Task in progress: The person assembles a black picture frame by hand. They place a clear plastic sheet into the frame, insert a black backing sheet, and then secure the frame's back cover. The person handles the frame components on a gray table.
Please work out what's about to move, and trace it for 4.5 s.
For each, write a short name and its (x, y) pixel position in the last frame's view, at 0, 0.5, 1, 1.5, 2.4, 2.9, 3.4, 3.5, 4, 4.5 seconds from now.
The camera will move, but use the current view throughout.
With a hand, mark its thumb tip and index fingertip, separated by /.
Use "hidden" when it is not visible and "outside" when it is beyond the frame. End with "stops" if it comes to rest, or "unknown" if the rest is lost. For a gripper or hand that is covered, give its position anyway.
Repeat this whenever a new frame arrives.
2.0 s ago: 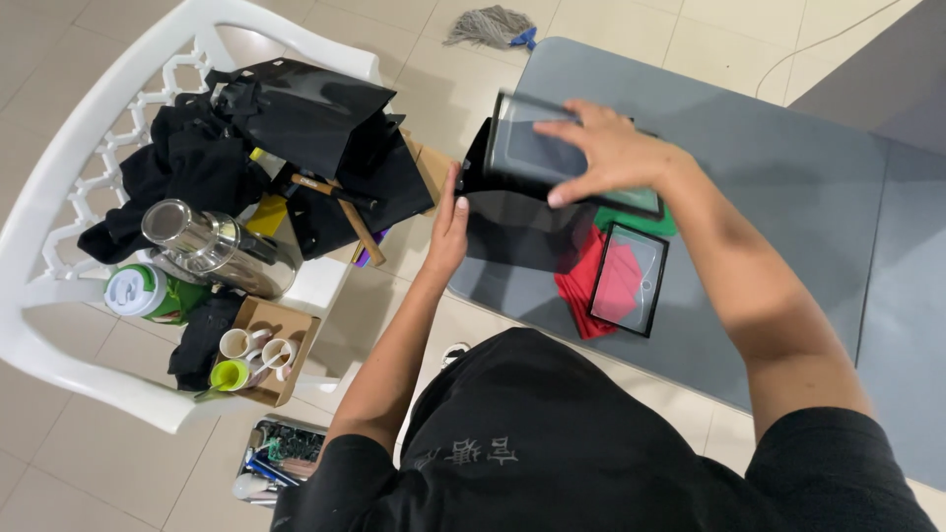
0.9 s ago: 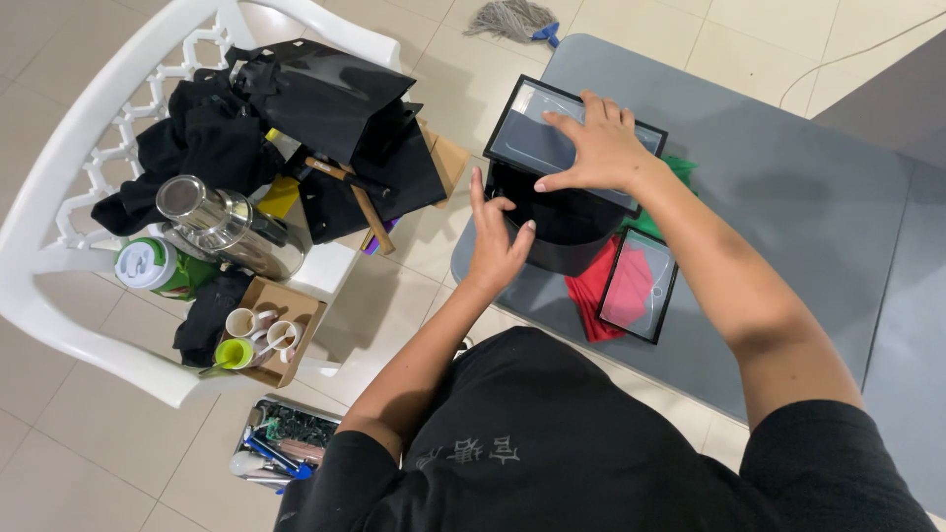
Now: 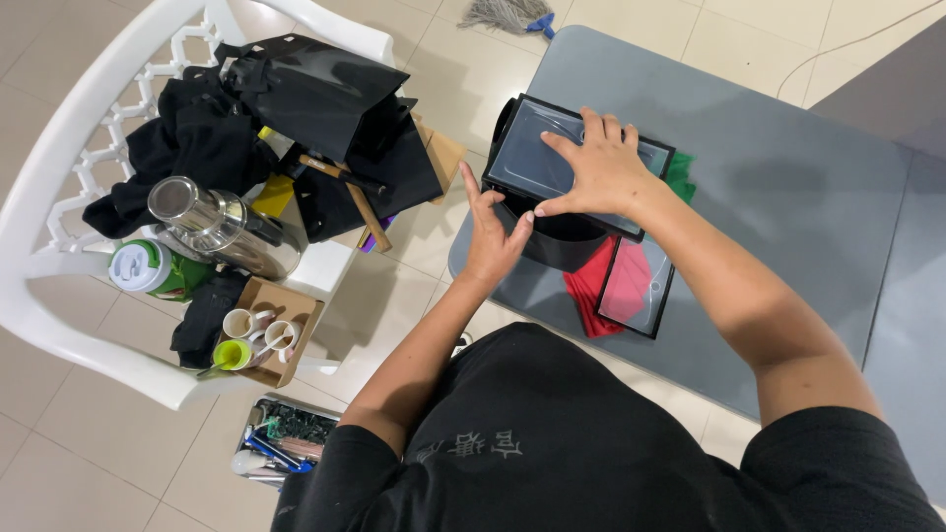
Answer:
left hand: (530, 215)/(500, 194) (533, 218)/(502, 194) (533, 217)/(504, 193) (506, 197)/(477, 170) (502, 183)/(474, 157) (504, 190)/(475, 158) (510, 199)/(479, 161) stops

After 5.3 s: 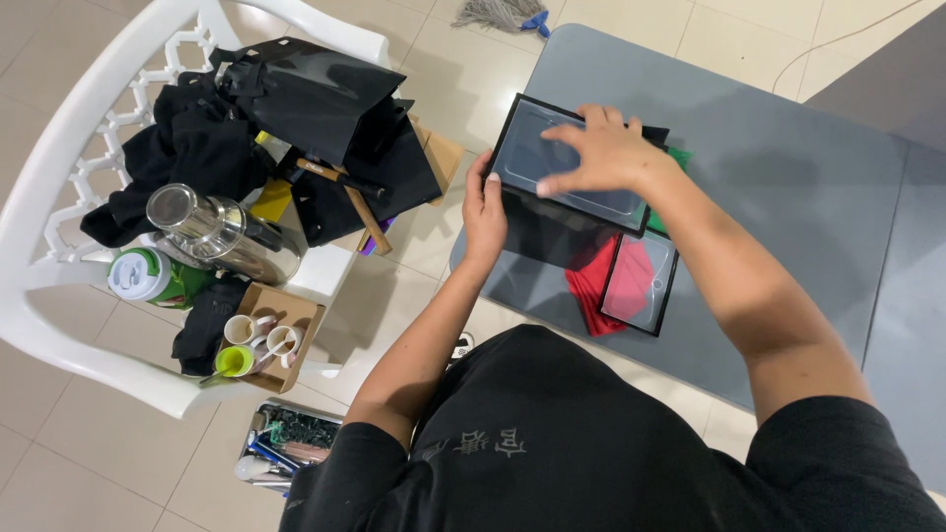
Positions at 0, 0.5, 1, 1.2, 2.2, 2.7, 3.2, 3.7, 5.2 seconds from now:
black-framed clear plastic panel: (576, 163) (574, 169) (566, 158) (567, 180) (595, 118) (581, 142) (649, 162) (657, 189) (653, 200)
glossy black folding plastic box: (556, 229) (556, 230) (549, 224) (536, 224) (541, 190) (543, 201) (541, 235) (553, 236) (559, 239)
left hand: (492, 176)/(488, 152) (498, 176)/(492, 152) (484, 160)/(481, 141) (478, 155)/(481, 139) (506, 178)/(458, 153) (497, 143)/(498, 116) (543, 144)/(544, 146) (579, 143)/(574, 143) (587, 144)/(583, 144)
right hand: (545, 199)/(547, 137) (533, 106)/(524, 97) (527, 139)/(524, 91) (546, 183)/(550, 109) (580, 168)/(603, 95) (566, 192)/(584, 124) (666, 155)/(635, 158) (670, 184)/(644, 193) (662, 198)/(640, 202)

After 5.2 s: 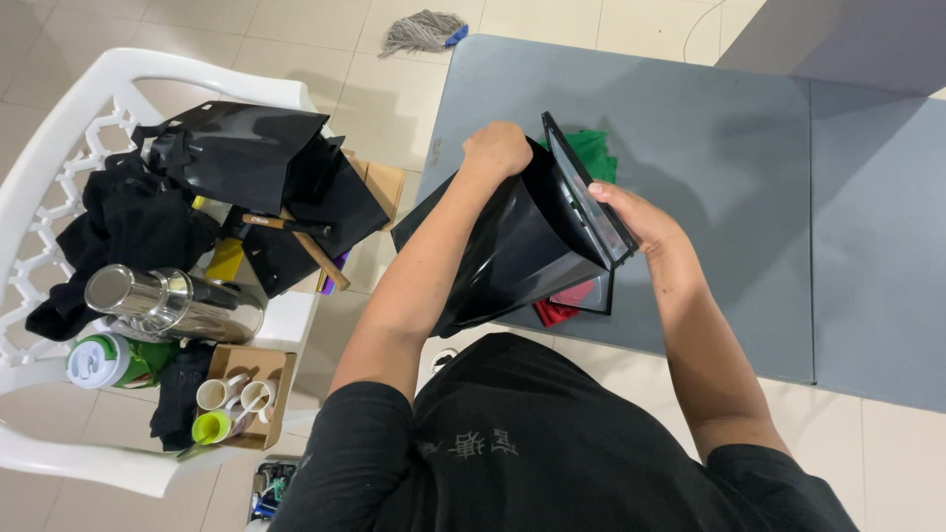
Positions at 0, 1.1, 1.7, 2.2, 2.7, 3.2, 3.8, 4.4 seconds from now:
black-framed clear plastic panel: (588, 189) (574, 173) (572, 178) (578, 186) (577, 188) (550, 174) (511, 156) (502, 154)
glossy black folding plastic box: (510, 244) (495, 186) (491, 189) (484, 188) (486, 191) (509, 234) (491, 219) (496, 222)
left hand: (515, 148)/(513, 148) (513, 197)/(515, 173) (520, 219)/(502, 172) (518, 225)/(508, 187) (504, 212)/(508, 184) (479, 195)/(464, 163) (434, 148)/(407, 134) (455, 157)/(425, 118)
right hand: (595, 186)/(578, 193) (572, 252)/(575, 175) (574, 254)/(572, 179) (581, 254)/(574, 182) (586, 257)/(571, 185) (565, 242)/(546, 169) (489, 210)/(507, 140) (480, 198)/(505, 135)

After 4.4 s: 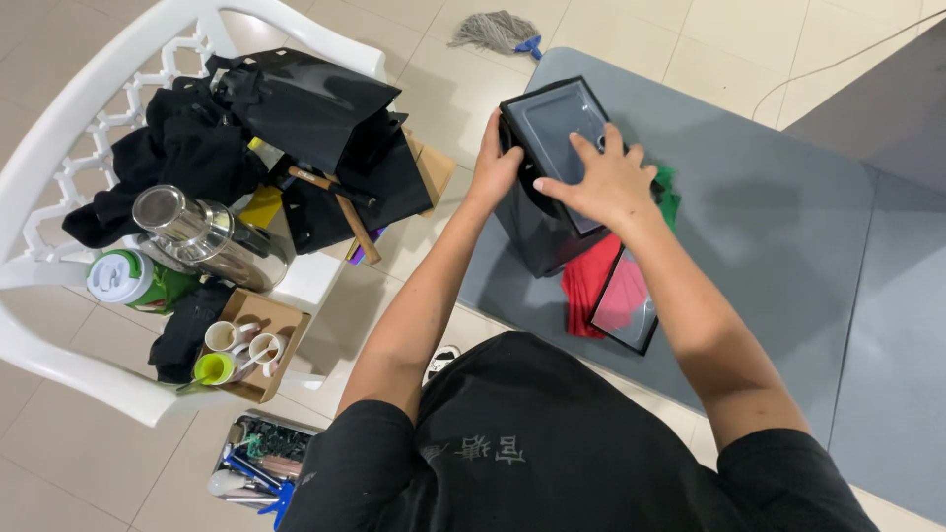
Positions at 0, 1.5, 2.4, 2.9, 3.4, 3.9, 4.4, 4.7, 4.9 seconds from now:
black-framed clear plastic panel: (571, 154) (584, 176) (578, 77) (602, 75) (650, 101) (650, 102) (643, 73) (652, 99) (652, 96)
glossy black folding plastic box: (540, 222) (571, 234) (587, 216) (611, 218) (637, 251) (589, 250) (560, 247) stops
left hand: (516, 149)/(497, 106) (511, 244)/(543, 183) (496, 98)/(515, 93) (529, 104)/(544, 98) (568, 114)/(586, 105) (603, 78)/(616, 79) (597, 39)/(611, 50) (602, 63)/(613, 76) (597, 58)/(615, 72)
right hand: (539, 190)/(576, 137) (530, 253)/(559, 232) (561, 237)/(549, 228) (598, 228)/(601, 207) (618, 212)/(618, 198) (609, 157)/(603, 149) (628, 137)/(614, 125) stops

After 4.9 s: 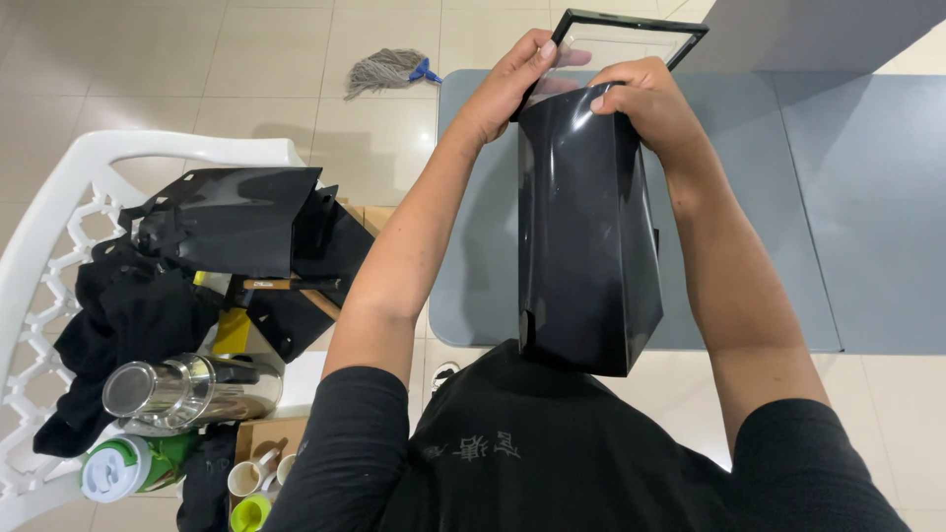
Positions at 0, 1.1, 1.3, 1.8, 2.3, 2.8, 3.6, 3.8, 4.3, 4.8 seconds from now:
black-framed clear plastic panel: (613, 59) (613, 51) (619, 58) (626, 60) (583, 78) (522, 40) (555, 161) (563, 159) (578, 154) (562, 153)
glossy black folding plastic box: (585, 233) (582, 232) (584, 231) (585, 233) (595, 238) (572, 147) (560, 200) (560, 200) (560, 200) (577, 197)
left hand: (549, 46)/(567, 52) (550, 39)/(569, 41) (557, 45)/(574, 48) (564, 46)/(578, 56) (568, 85)/(573, 91) (487, 47)/(490, 37) (541, 241)/(540, 217) (537, 241)/(539, 220) (562, 241)/(550, 220) (619, 196)/(573, 157)
right hand: (603, 104)/(585, 99) (604, 104)/(583, 95) (604, 103)/(583, 94) (601, 105)/(580, 98) (605, 101)/(599, 105) (544, 199)/(555, 191) (648, 174)/(640, 170) (640, 108)/(626, 97) (587, 72)/(574, 76) (580, 95)/(577, 106)

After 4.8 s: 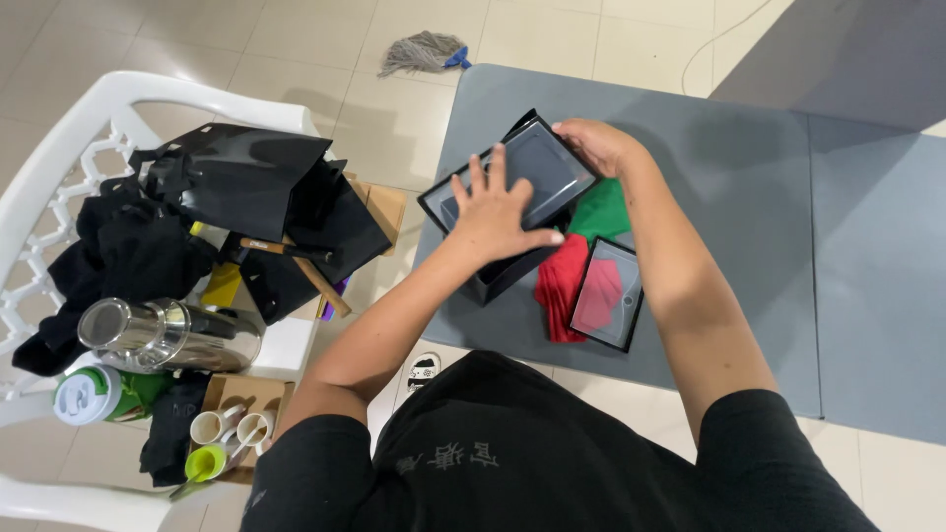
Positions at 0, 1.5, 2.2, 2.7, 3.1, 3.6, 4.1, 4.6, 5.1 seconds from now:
black-framed clear plastic panel: (510, 189) (477, 195) (496, 185) (481, 187) (455, 157) (466, 162) (464, 200) (456, 209) (456, 209)
glossy black folding plastic box: (514, 236) (526, 238) (509, 241) (472, 243) (472, 231) (494, 223) (552, 220) (536, 209) (550, 214)
left hand: (556, 244)/(523, 195) (499, 248)/(494, 186) (501, 247)/(513, 183) (484, 246)/(505, 189) (476, 216)/(477, 155) (473, 234)/(481, 163) (458, 253)/(464, 202) (459, 244)/(451, 212) (458, 248)/(451, 218)
right hand: (556, 128)/(553, 138) (568, 212)/(563, 163) (539, 242)/(550, 190) (520, 259)/(558, 180) (525, 234)/(532, 144) (537, 212)/(567, 173) (492, 244)/(480, 204) (518, 177)/(539, 126) (522, 196)/(532, 164)

